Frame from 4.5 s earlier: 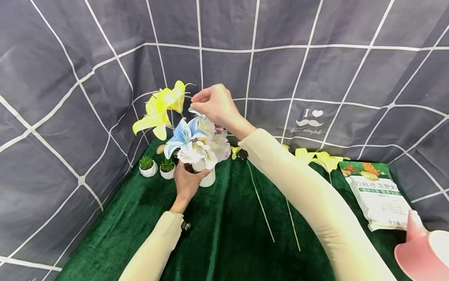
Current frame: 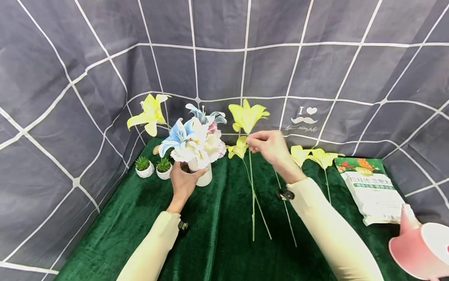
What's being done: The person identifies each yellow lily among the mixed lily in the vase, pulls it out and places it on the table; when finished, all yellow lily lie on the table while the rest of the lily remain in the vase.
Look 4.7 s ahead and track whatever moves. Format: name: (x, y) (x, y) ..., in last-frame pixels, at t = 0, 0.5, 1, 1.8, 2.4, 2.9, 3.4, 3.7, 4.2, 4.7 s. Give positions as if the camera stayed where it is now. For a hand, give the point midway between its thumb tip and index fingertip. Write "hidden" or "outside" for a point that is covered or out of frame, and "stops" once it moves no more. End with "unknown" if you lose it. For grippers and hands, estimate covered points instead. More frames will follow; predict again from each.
yellow artificial lily: (248, 120) (226, 135) (224, 145) (221, 181) (219, 184) stops
right hand: (249, 139) (228, 153) (223, 164) (220, 170) (221, 171) (236, 154) (213, 120) (184, 117) (169, 124) (167, 130)

